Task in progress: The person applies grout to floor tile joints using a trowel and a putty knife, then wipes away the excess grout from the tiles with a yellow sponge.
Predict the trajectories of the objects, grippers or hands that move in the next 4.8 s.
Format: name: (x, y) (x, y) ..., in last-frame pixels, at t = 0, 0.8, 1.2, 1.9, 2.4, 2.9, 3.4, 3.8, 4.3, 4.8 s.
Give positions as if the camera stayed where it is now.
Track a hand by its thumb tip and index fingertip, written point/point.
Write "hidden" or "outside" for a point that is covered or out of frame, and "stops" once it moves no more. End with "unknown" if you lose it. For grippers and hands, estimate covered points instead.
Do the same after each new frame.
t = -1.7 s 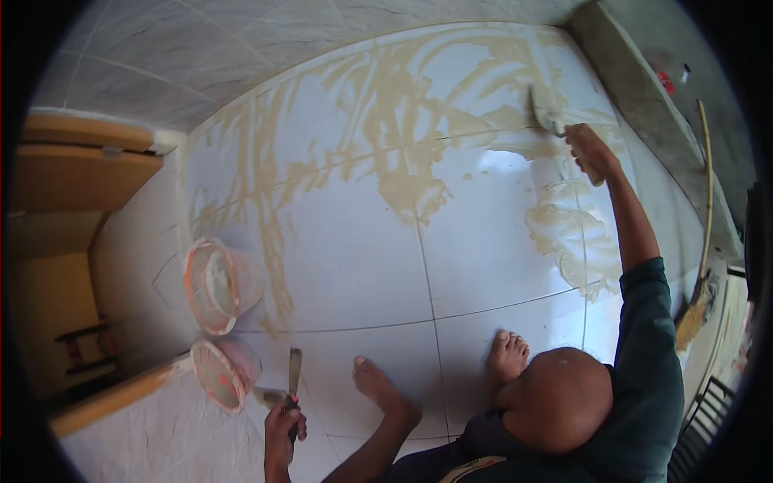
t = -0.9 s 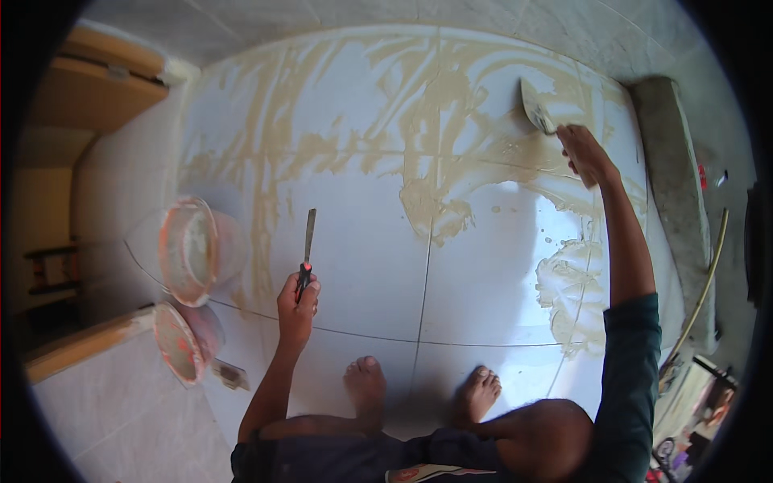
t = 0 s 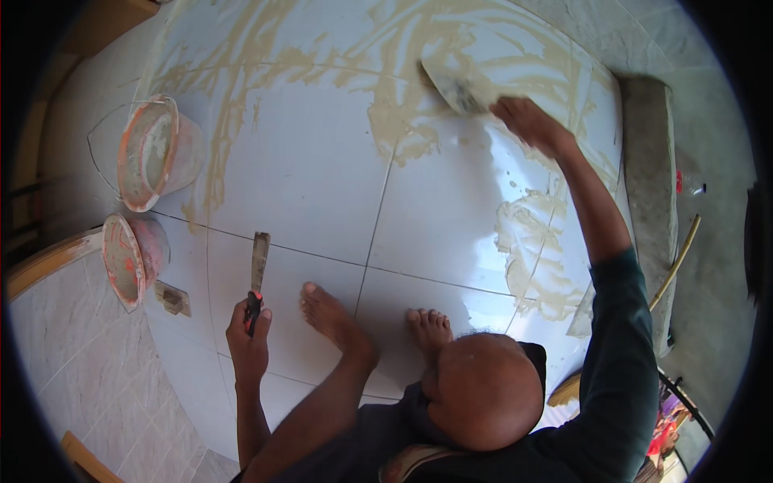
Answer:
pointed trowel with wooden handle: (467, 100) (559, 172) (504, 143) (437, 146) (514, 109) (462, 145) (547, 184) (542, 185) (591, 209) (598, 207)
putty knife with black and red handle: (256, 284) (281, 246) (293, 227) (284, 246) (286, 248) (326, 139) (420, 28) (399, 124) (474, 131) (536, 114)
left hand: (265, 309)/(259, 301) (286, 276)/(283, 273) (295, 258)/(293, 255) (288, 274)/(285, 270) (291, 277)/(286, 271) (323, 165)/(316, 145) (417, 34)/(404, 31) (395, 142)/(389, 132) (466, 146)/(458, 135) (528, 130)/(526, 115)
right hand: (495, 108)/(504, 122) (570, 189)/(571, 194) (522, 161)/(527, 164) (464, 173)/(470, 166) (538, 129)/(532, 137) (487, 165)/(486, 176) (573, 216)/(559, 225) (567, 214)/(553, 222) (600, 242)/(591, 246) (605, 238)/(594, 239)

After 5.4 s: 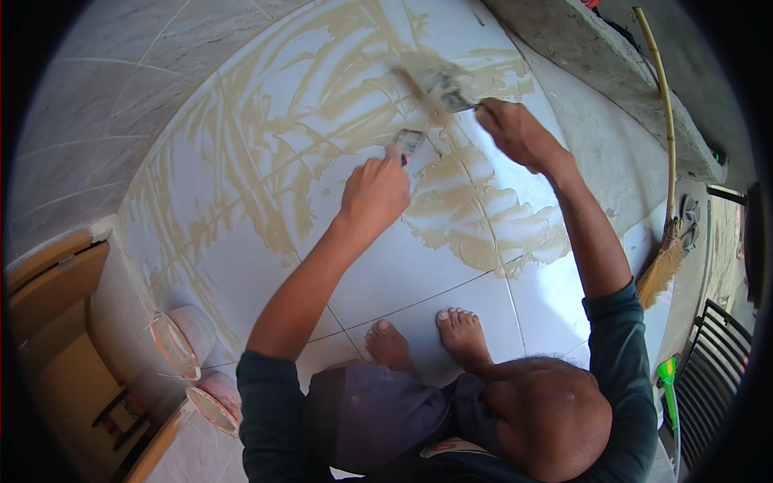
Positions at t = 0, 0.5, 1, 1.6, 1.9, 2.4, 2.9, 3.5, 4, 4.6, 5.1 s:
pointed trowel with wooden handle: (452, 95) (517, 102) (589, 144) (529, 100) (448, 142) (528, 117) (433, 109) (489, 115) (533, 256) (513, 229) (523, 291)
putty knife with black and red handle: (403, 152) (357, 129) (505, 66) (339, 128) (335, 107) (377, 117) (322, 134) (367, 132) (339, 176) (436, 228) (497, 234)
left hand: (396, 171)/(391, 163) (345, 154)/(341, 134) (493, 62)/(494, 58) (317, 135)/(322, 125) (316, 123)/(318, 105) (368, 126)/(368, 118) (313, 151)/(309, 131) (355, 142)/(357, 127) (334, 197)/(329, 178) (422, 248)/(427, 225) (480, 247)/(488, 226)
right hand: (480, 113)/(487, 121) (537, 115)/(538, 128) (609, 175)/(597, 187) (547, 116)/(541, 130) (478, 155)/(483, 172) (552, 135)/(547, 148) (452, 127)/(466, 143) (519, 129)/(519, 140) (567, 288)/(558, 270) (543, 241)/(541, 235) (549, 316)/(547, 304)

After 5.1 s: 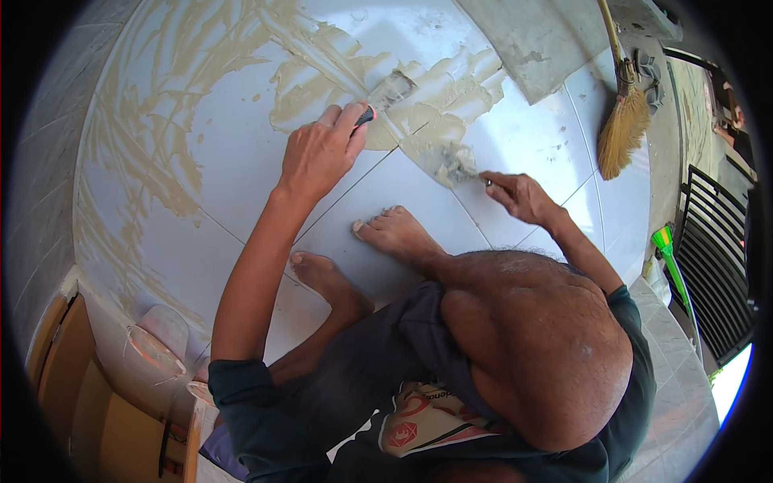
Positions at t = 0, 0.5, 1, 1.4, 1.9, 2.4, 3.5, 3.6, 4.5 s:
pointed trowel with wooden handle: (452, 167) (536, 153) (433, 181) (404, 199) (470, 215) (480, 219) (526, 299) (537, 301) (340, 169)
putty knife with black and red handle: (376, 105) (437, 118) (296, 185) (207, 259) (236, 299) (342, 162) (415, 225) (457, 235) (244, 309)
left hand: (360, 126)/(360, 100) (414, 125)/(422, 113) (283, 218)/(285, 191) (212, 288)/(200, 266) (233, 315)/(228, 304) (332, 177)/(328, 163) (401, 238)/(409, 222) (440, 244)/(449, 233) (260, 319)/(245, 318)
right hand: (492, 189)/(488, 176) (554, 183)/(548, 179) (474, 202)/(470, 189) (456, 200)/(454, 186) (509, 224)/(515, 200) (507, 208)/(515, 198) (525, 325)/(534, 315) (533, 326)/(540, 318) (361, 163)/(383, 143)

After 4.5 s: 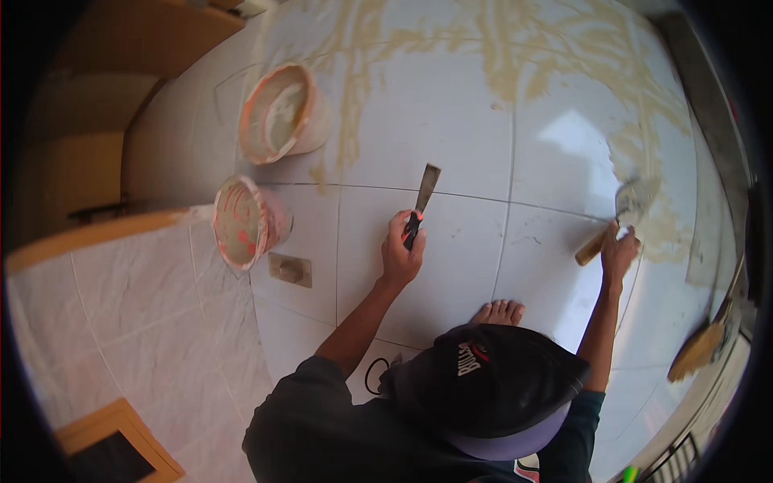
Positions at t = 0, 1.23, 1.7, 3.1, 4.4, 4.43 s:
putty knife with black and red handle: (419, 208) (383, 263) hidden (387, 240) (622, 374) (623, 373)
yellow sponge: hidden (280, 123) (399, 169) (611, 314) (633, 274) (635, 273)
left hand: (419, 232)/(407, 214) (390, 279)/(375, 268) (441, 285)/(431, 277) (458, 271)/(452, 254) (622, 261)/(649, 274) (620, 268)/(644, 277)
right hand: (614, 221)/(626, 226) (285, 129)/(287, 120) (371, 165)/(393, 160) (605, 312)/(610, 311) (615, 388)/(613, 386) (615, 387)/(613, 384)

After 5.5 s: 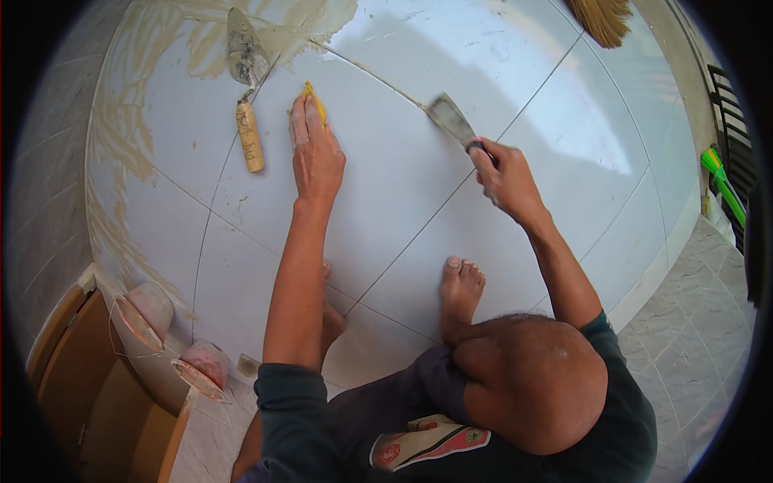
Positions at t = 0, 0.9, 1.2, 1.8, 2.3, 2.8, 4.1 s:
putty knife with black and red handle: (467, 139) (509, 118) (503, 158) (473, 133) (429, 98) (423, 95) (562, 168)
yellow sponge: (314, 105) (399, 81) (373, 86) (346, 116) (347, 112) (343, 102) (494, 181)
left hand: (332, 123)/(313, 95) (404, 115)/(411, 89) (380, 118)/(391, 95) (348, 142)/(350, 115) (349, 141)/(352, 115) (342, 121)/(341, 96) (480, 204)/(495, 188)
right hand: (476, 148)/(472, 154) (513, 134)/(506, 124) (512, 173)/(509, 144) (476, 140)/(469, 132) (456, 129)/(451, 119) (444, 119)/(438, 105) (565, 190)/(570, 170)

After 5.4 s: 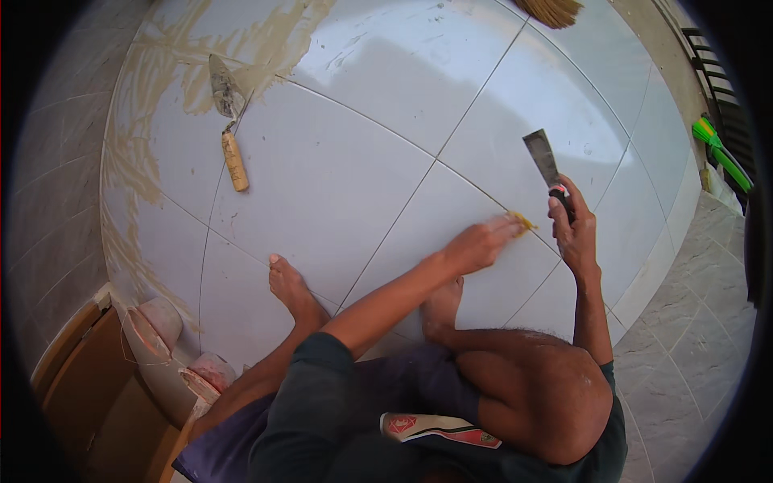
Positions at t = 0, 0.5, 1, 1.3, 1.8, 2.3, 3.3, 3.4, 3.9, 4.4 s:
pointed trowel with wooden handle: (230, 101) (230, 101) (230, 101) (230, 101) (230, 101) (230, 101) (239, 145) (243, 160) (314, 18) outside
putty knife with black and red handle: (553, 180) (458, 198) (500, 150) (489, 145) (324, 176) (296, 237) (328, 280) stops
yellow sponge: (518, 223) (272, 100) (348, 101) (385, 130) (264, 255) (236, 373) (232, 297) (230, 297) (237, 294) (237, 294)
left hand: (501, 241)/(515, 231) (288, 113)/(285, 98) (349, 123)/(360, 106) (381, 150)/(389, 133) (274, 281)/(277, 259) (244, 382)/(235, 369) (251, 296)/(236, 289) (256, 298)/(237, 291) (321, 301)/(315, 278) (302, 327)/(285, 313)
right hand: (551, 198)/(556, 177) (468, 216)/(469, 187) (500, 169)/(504, 142) (489, 164)/(493, 137) (343, 185)/(343, 170) (305, 231)/(307, 217) (266, 130)/(297, 129) (265, 133)/(298, 135) (337, 18)/(359, 30) outside/(393, 1)

